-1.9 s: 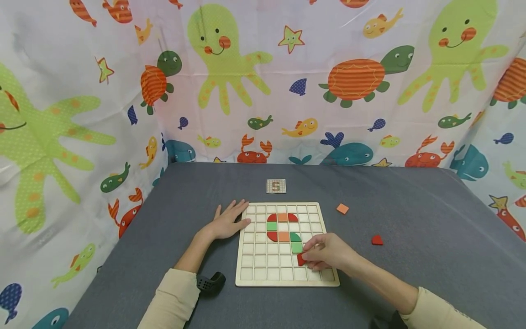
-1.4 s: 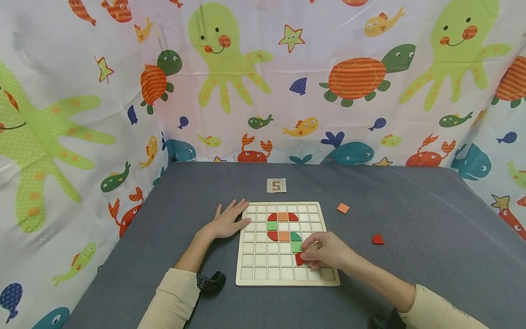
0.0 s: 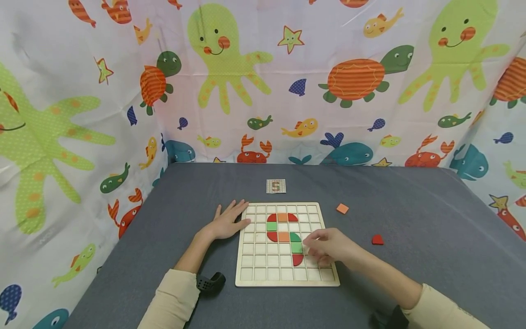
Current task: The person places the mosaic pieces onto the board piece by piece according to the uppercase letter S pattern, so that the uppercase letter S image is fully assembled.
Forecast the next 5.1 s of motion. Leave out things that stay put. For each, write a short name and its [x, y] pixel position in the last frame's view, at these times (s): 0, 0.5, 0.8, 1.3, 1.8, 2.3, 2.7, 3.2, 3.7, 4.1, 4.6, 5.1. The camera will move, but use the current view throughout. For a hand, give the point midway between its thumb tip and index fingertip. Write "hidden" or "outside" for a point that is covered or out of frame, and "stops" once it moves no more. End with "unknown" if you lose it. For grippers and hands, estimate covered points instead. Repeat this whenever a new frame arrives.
orange square mosaic tile: [343, 208] [343, 208] [343, 208] [343, 208] [343, 208] [343, 208] [343, 208] [341, 208] [342, 209] [343, 209] [334, 213] [322, 220]
right hand: [305, 244] [316, 235] [323, 227] [334, 217] [341, 206] [345, 197] [342, 199] [338, 204] [338, 207] [339, 207] [330, 210] [318, 217]

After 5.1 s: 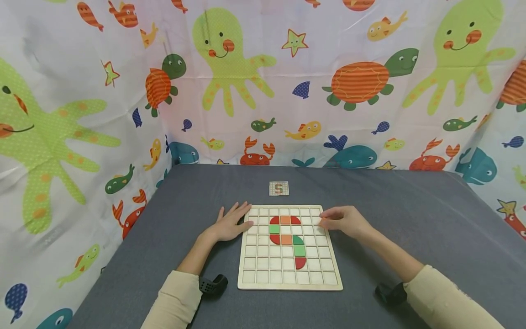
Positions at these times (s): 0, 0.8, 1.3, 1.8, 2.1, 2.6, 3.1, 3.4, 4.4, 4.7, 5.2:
orange square mosaic tile: [325, 223] [312, 233] [303, 240] [297, 247] [293, 251] [289, 259] stops
right hand: [321, 219] [309, 228] [301, 238] [295, 244] [291, 249] [287, 257] [288, 258] [287, 257] [284, 255] [286, 247] [297, 230]

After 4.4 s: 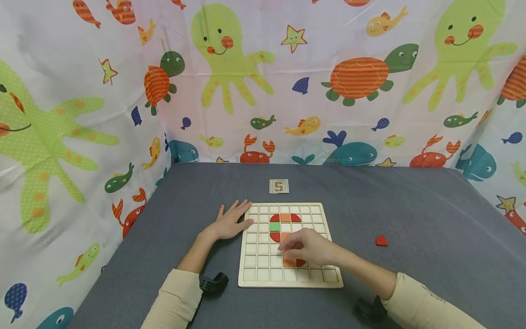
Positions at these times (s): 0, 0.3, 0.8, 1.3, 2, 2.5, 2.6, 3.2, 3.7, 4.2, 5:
right hand: [284, 253] [286, 245] [297, 228] [316, 214] [341, 210] [354, 214] [356, 216] [370, 225] [380, 237] [380, 240] [374, 238]

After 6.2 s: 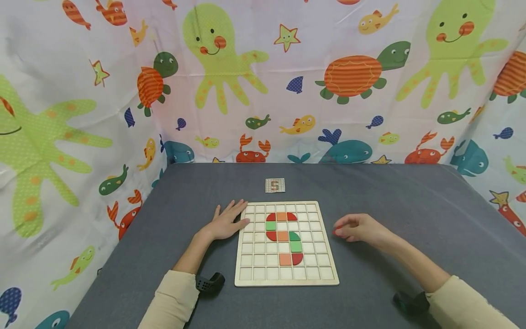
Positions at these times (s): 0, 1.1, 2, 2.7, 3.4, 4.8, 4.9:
red quarter-circle mosaic tile: [342, 233] [314, 232] [301, 232] [288, 235] [276, 243] [270, 255] [271, 256]
right hand: [335, 229] [312, 231] [299, 232] [287, 236] [275, 245] [269, 254] [269, 254]

